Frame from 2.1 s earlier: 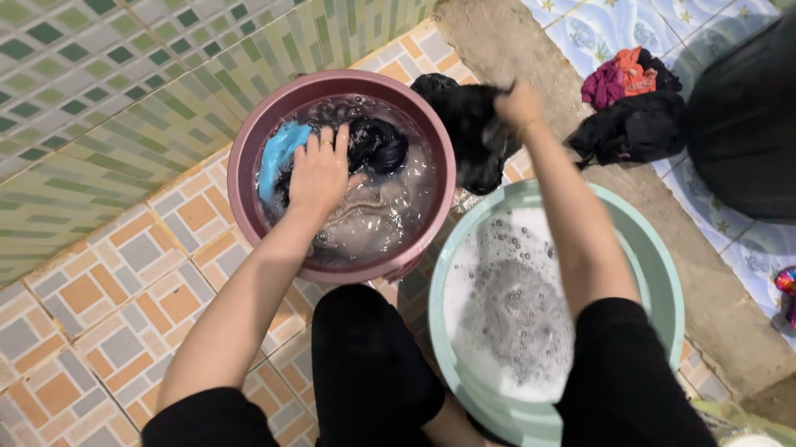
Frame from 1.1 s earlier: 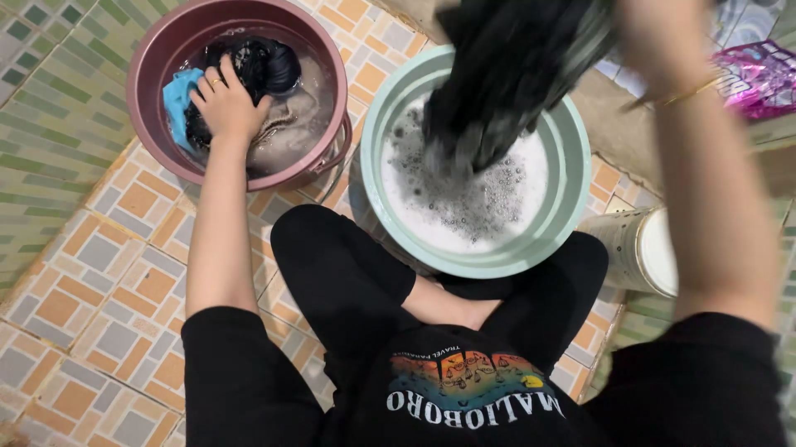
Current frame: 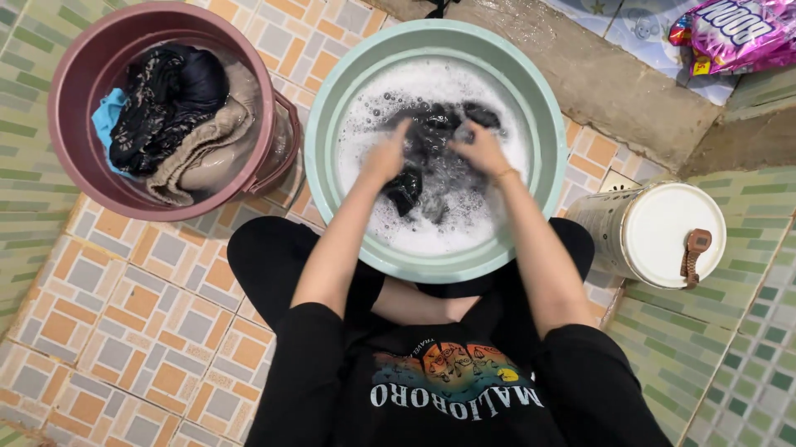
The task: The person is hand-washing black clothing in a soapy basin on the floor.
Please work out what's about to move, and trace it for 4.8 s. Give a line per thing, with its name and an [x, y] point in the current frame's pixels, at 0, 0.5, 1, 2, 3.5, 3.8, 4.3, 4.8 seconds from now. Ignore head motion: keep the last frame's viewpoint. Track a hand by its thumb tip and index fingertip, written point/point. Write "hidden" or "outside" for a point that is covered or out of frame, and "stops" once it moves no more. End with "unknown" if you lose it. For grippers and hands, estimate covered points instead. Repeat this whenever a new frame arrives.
black trousers: [430, 147] [442, 127] [435, 119] [437, 133] [419, 147] [421, 147] [427, 154] [417, 153]
left hand: [395, 152]/[407, 119] [419, 150]/[407, 118] [376, 128]/[379, 112] [400, 150]/[392, 141] [345, 102]/[333, 102] [401, 151]/[387, 133] [365, 170]/[354, 164] [395, 146]/[379, 123]
right hand: [451, 141]/[459, 129] [496, 50]/[487, 66] [594, 32]/[577, 44] [488, 158]/[505, 136] [509, 70]/[515, 66] [484, 85]/[494, 90] [457, 70]/[460, 67] [410, 170]/[436, 165]

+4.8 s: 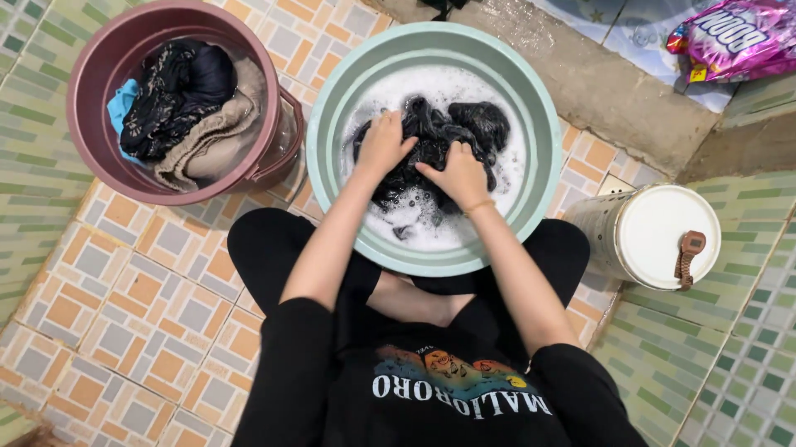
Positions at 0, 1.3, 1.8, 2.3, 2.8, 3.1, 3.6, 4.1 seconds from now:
black trousers: [433, 147] [425, 154] [425, 144] [421, 139] [419, 159] [423, 164] [419, 164] [437, 158]
left hand: [411, 139]/[396, 116] [355, 101]/[340, 111] [323, 129]/[311, 104] [390, 170]/[364, 145] [366, 155]/[363, 156] [381, 193]/[387, 192] [383, 163]/[394, 150] [396, 94]/[405, 78]
right hand: [425, 162]/[451, 158] [514, 152]/[506, 143] [531, 43]/[515, 55] [442, 150]/[462, 147] [420, 183]/[428, 181] [424, 199]/[434, 182] [474, 166]/[475, 157] [523, 140]/[523, 135]

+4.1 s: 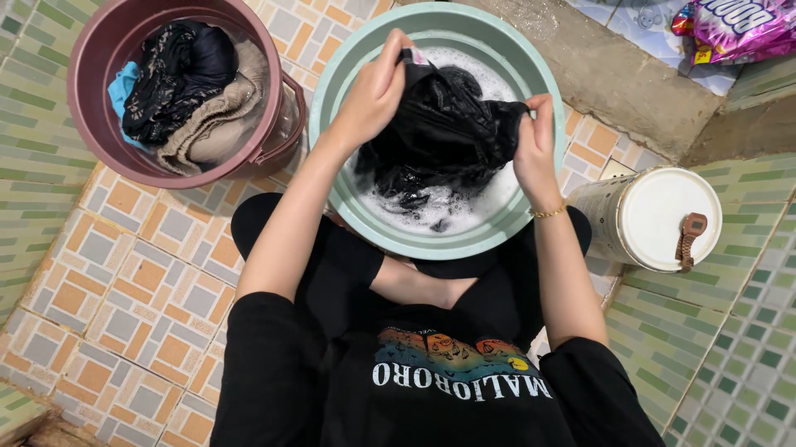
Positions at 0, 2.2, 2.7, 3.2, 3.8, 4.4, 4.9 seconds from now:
black trousers: [438, 130] [457, 71] [503, 49] [457, 78] [428, 128] [429, 128] [443, 96]
right hand: [523, 114]/[523, 109] outside [635, 4]/outside [579, 18]/outside [444, 139]/[445, 109] [453, 119]/[458, 108] unknown

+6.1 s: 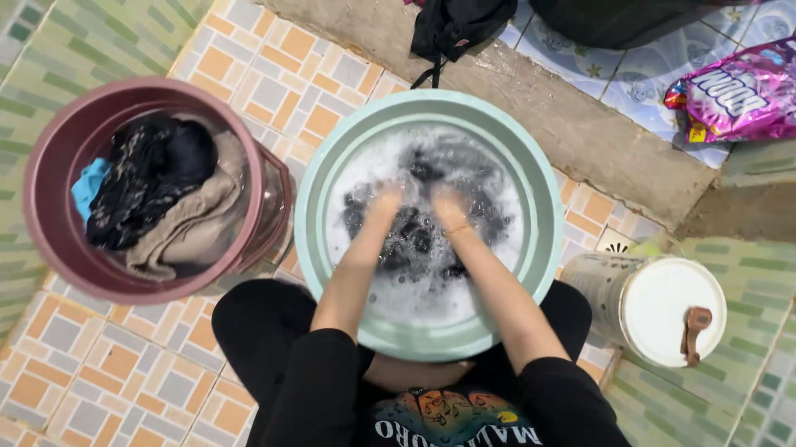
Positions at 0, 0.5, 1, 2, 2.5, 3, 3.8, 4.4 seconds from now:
black trousers: [420, 221] [421, 216] [436, 232] [450, 245] [475, 222] [444, 213] [432, 205] [442, 210]
left hand: [411, 195]/[404, 176] [389, 184]/[388, 176] [469, 198]/[461, 184] [465, 224]/[458, 206] [425, 205]/[421, 197] [432, 173]/[428, 158] [414, 168]/[413, 170] [407, 155]/[420, 158]
right hand: [436, 194]/[438, 191] [450, 197]/[449, 194] [445, 231]/[457, 189] [455, 238]/[479, 192] [525, 194]/[530, 183] [432, 177]/[432, 146] [450, 140]/[460, 124] [397, 185]/[398, 180]

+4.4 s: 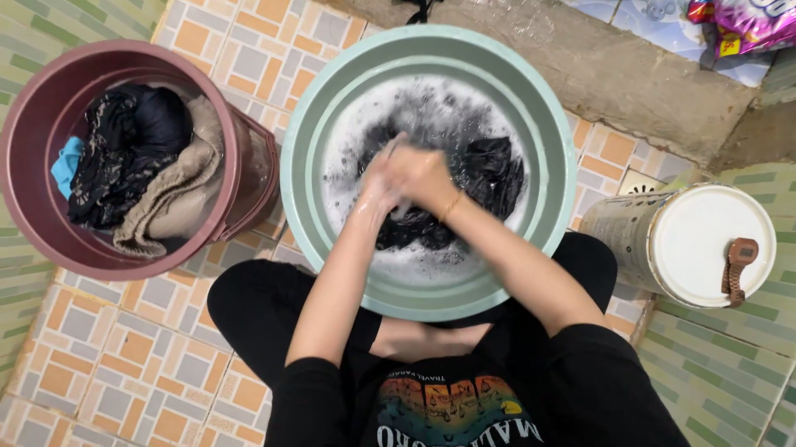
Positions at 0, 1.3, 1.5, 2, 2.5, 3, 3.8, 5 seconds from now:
left hand: [397, 132]/[411, 133] [363, 127]/[363, 123] [398, 152]/[395, 141] [398, 148]/[401, 135] [421, 162]/[421, 171] [398, 144]/[407, 140] [394, 138]/[410, 139] [419, 168]/[405, 143]
right hand: [388, 167]/[388, 162] [435, 143]/[447, 137] [432, 131]/[442, 117] [370, 185]/[385, 181] [428, 120]/[437, 131] [425, 188]/[429, 154] [403, 142]/[413, 125] [437, 182]/[461, 168]

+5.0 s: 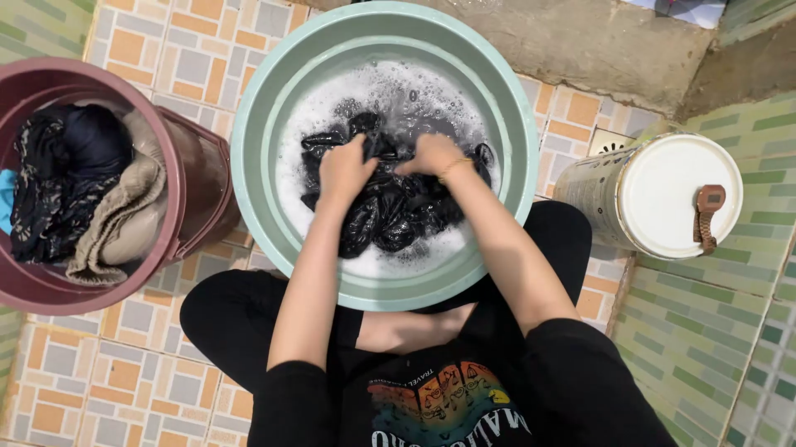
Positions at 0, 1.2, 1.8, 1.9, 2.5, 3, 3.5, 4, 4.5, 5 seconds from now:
black trousers: [392, 189] [363, 164] [353, 172] [358, 170] [396, 163] [398, 160] [382, 164] [394, 150] [382, 163] [367, 162]
left hand: [378, 162]/[361, 137] [328, 110]/[350, 117] [304, 130]/[284, 116] [331, 155]/[316, 134] [363, 175]/[361, 163] [372, 176]/[372, 157] [336, 128]/[326, 119] [344, 106]/[356, 109] [370, 113]/[372, 123] [377, 164]/[367, 112]
right hand: [400, 173]/[424, 155] [327, 102]/[341, 110] [330, 124]/[348, 87] [333, 122]/[351, 84] [416, 145]/[443, 68] [417, 141]/[405, 121] [357, 143]/[354, 100] [329, 125]/[344, 133] [385, 107]/[372, 83] [387, 133]/[388, 128]

